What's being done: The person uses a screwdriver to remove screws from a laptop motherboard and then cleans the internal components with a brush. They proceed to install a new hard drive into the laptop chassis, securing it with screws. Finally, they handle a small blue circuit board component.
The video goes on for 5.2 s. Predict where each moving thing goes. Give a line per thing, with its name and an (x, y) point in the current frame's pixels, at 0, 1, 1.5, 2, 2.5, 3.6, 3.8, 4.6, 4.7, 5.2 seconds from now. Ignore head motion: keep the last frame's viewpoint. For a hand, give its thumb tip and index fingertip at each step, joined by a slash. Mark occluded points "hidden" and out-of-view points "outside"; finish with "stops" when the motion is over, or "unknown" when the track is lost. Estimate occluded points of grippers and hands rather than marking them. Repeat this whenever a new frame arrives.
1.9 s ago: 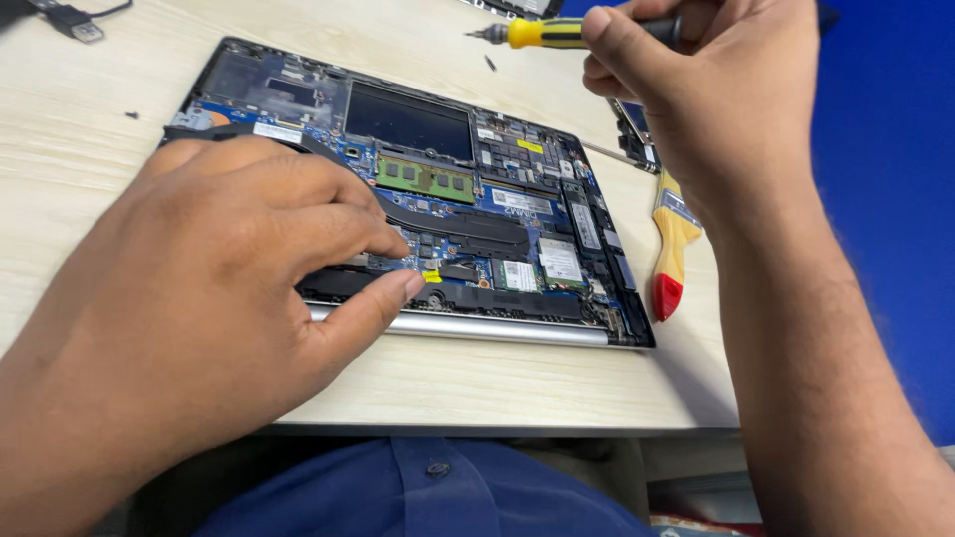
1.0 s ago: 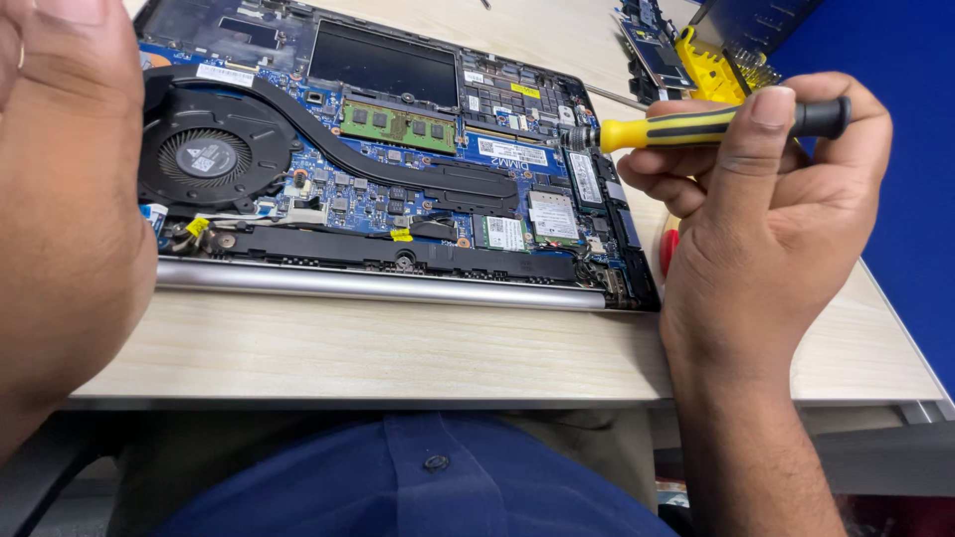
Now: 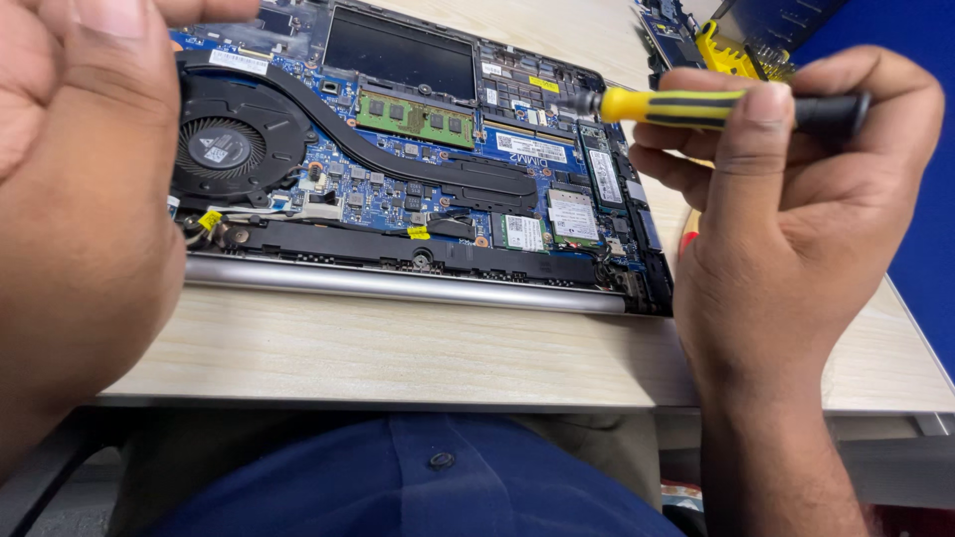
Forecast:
yellow and black screwdriver: (694, 109) (568, 102) (533, 130) (536, 134) (533, 141) (549, 97) (549, 83) (595, 88) (590, 88) (586, 85)
left hand: outside/(233, 23) (319, 115)/(313, 106) (359, 156)/(331, 123) (340, 141)/(326, 130) (340, 146)/(321, 138) (372, 208)/(354, 190) (381, 198)/(362, 190) (141, 47)/(168, 64) (67, 37)/(121, 52) outside/(37, 34)
right hand: (761, 103)/(788, 99) (678, 76)/(670, 66) (649, 101)/(643, 86) (656, 112)/(646, 100) (650, 116)/(640, 101) (599, 73)/(715, 11) (577, 83)/outside (625, 81)/(750, 8) (621, 90)/(742, 15) (624, 84)/(743, 14)

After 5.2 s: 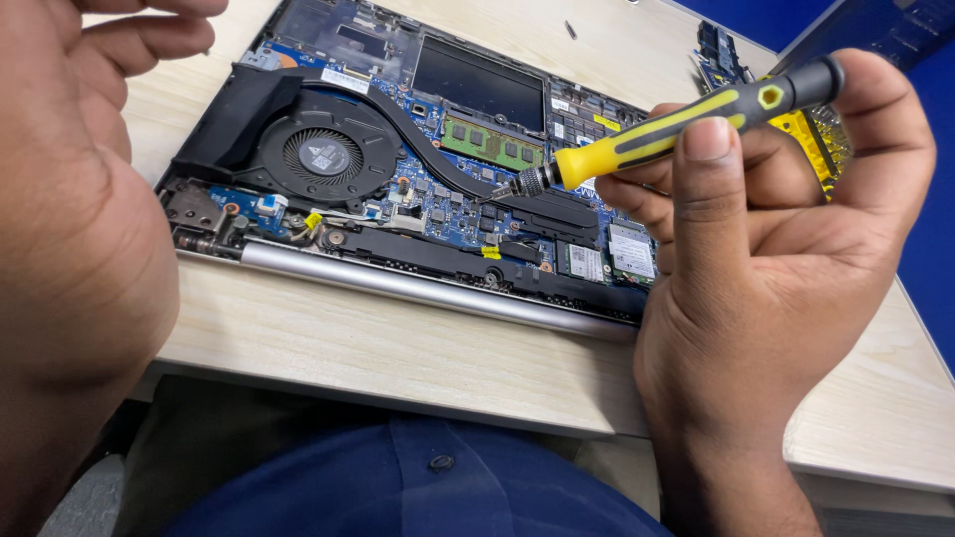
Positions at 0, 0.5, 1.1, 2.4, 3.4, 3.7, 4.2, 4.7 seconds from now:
yellow and black screwdriver: (664, 134) (536, 69) (466, 45) (455, 59) (446, 66) (439, 68) (429, 56) (403, 57)
left hand: (81, 35)/(161, 45) (268, 171)/(330, 113) (282, 185)/(321, 93) (283, 197)/(323, 102) (277, 190)/(319, 98) (280, 189)/(321, 101) (279, 191)/(321, 98) (280, 198)/(321, 107)
right hand: (708, 139)/(822, 84) (560, 54)/outside (469, 17)/outside (462, 17)/outside (454, 28)/outside (445, 26)/outside (445, 28)/outside (426, 62)/outside

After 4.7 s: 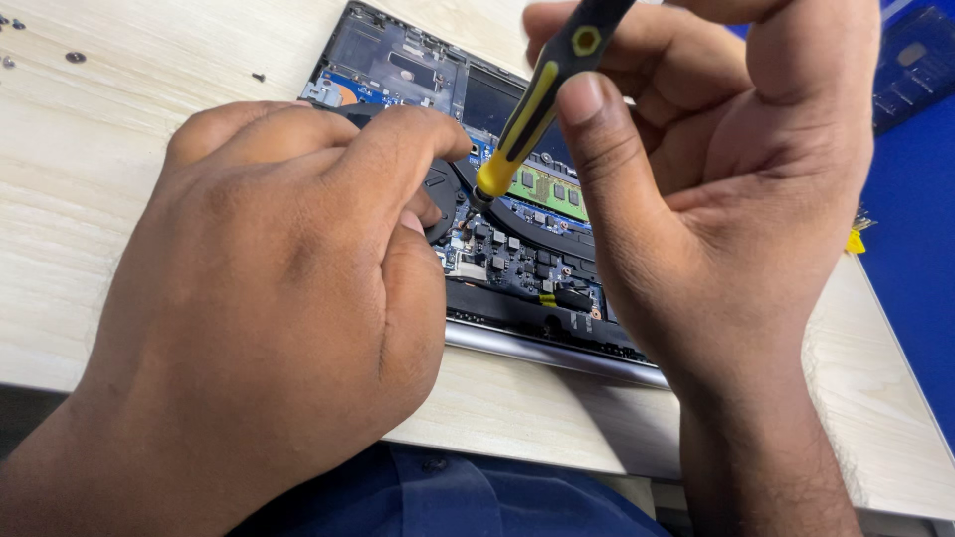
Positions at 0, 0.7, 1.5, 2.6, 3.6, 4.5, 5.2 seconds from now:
yellow and black screwdriver: (537, 107) (547, 100) (557, 103) (563, 89) (556, 118) (548, 101) (536, 108)
left hand: (396, 230)/(440, 144) (388, 238)/(445, 147) (386, 236)/(440, 152) (381, 240)/(440, 144) (251, 198)/(328, 40) (203, 182)/outside (184, 173)/outside
right hand: (556, 114)/(700, 18) (564, 85)/(684, 24) (603, 64)/(679, 32) (639, 87)/(662, 39) (596, 108)/(708, 31) (615, 95)/(686, 3) (575, 114)/(670, 11)

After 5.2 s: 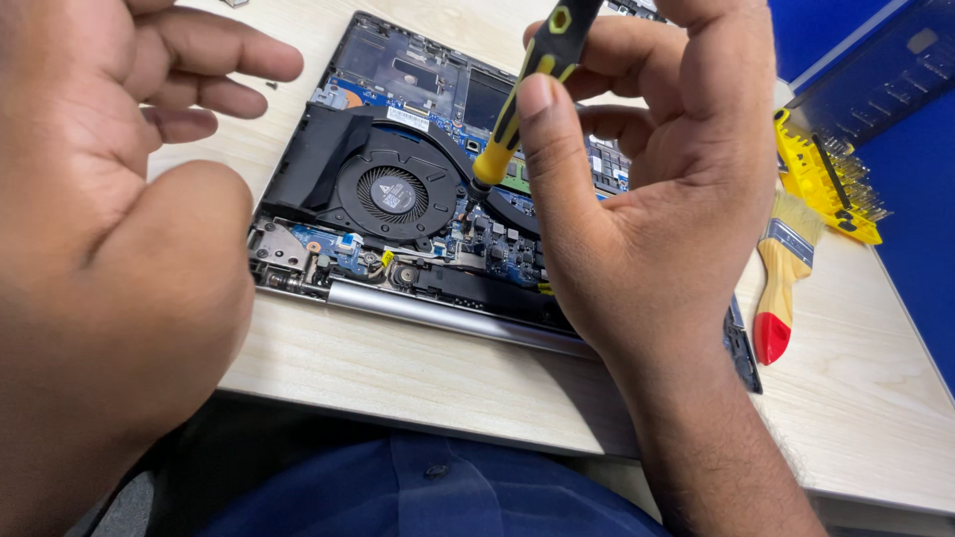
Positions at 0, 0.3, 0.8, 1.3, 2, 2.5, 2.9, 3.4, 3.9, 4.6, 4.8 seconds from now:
yellow and black screwdriver: (518, 107) (526, 104) (484, 121) (486, 132) (504, 122) (498, 99) (579, 97) (593, 152) (549, 73) (545, 99) (571, 91)
left hand: (200, 176)/(237, 15) (68, 58)/(191, 40) (99, 56)/(230, 90) (157, 72)/(273, 149) (59, 48)/(226, 144) (272, 135)/(265, 97) (329, 184)/(316, 142) (343, 181)/(319, 120) (348, 181)/(314, 124) (353, 193)/(316, 130) (351, 194)/(312, 128)
right hand: (556, 112)/(636, 10) (560, 89)/outside (524, 86)/outside (527, 100)/outside (539, 86)/outside (527, 104)/(653, 35) (539, 108)/(567, 83) (614, 46)/(681, 32) (590, 78)/(618, 89) (553, 92)/(569, 122) (578, 98)/(589, 116)

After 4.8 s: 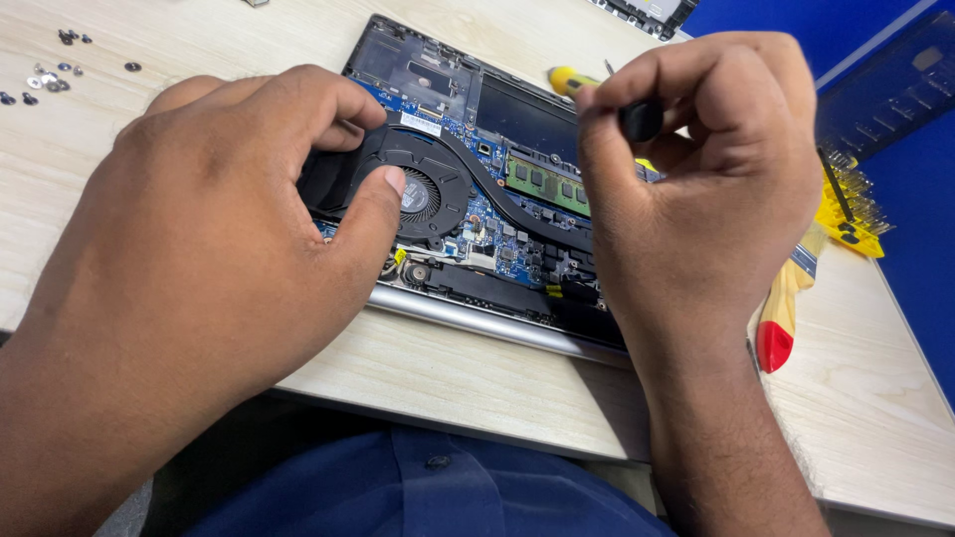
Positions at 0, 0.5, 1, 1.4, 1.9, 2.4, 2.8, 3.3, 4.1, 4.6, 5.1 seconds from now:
yellow and black screwdriver: (600, 98) (581, 91) (655, 37) (672, 51) (534, 108) (556, 106) (501, 45) (599, 93) (916, 313) (834, 304) (823, 312)
left hand: (380, 192)/(345, 127) (384, 191)/(341, 95) (308, 125)/outside (366, 160)/(351, 146) (389, 194)/(368, 177) (393, 196)/(369, 178) (334, 138)/outside (393, 161)/(372, 138) (541, 182)/(539, 155) (514, 204)/(505, 189) (522, 184)/(510, 173)
right hand: (605, 105)/(616, 123) (632, 88)/(665, 80) (680, 108)/(698, 72) (702, 60)/(744, 25) (504, 131)/(495, 69) (543, 128)/(539, 65) (543, 117)/(532, 84) (694, 88)/(668, 55) outside/(924, 209) (762, 275)/(761, 279) (761, 290)/(766, 273)

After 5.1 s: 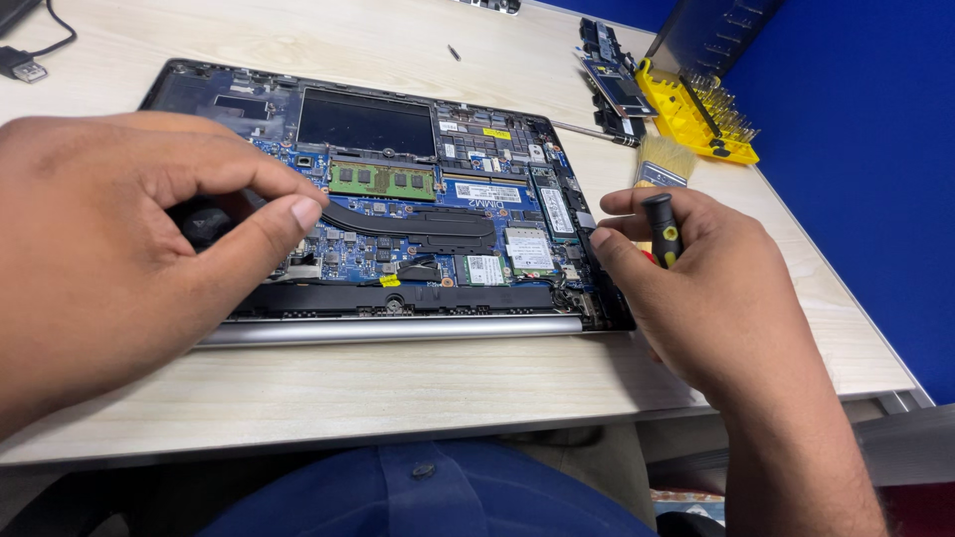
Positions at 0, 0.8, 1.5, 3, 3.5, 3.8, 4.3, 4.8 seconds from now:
yellow and black screwdriver: (667, 242) (688, 253) (750, 442) (624, 469) (603, 299) (522, 333) (667, 239) (757, 166)
opened laptop with exposed motherboard: (361, 206) (361, 206) (366, 204) (365, 279) (305, 216) (262, 161) (275, 70) (422, 172)
left hand: (304, 204)/(302, 194) (351, 52)/(346, 34) (352, 86)/(345, 79) unknown
right hand: (604, 237)/(614, 218) (620, 245)/(621, 234) (728, 359)/(630, 344) (602, 369)/(575, 413) (589, 200)/(525, 217) (462, 246)/(459, 276) (633, 144)/(590, 154) (837, 13)/(691, 72)

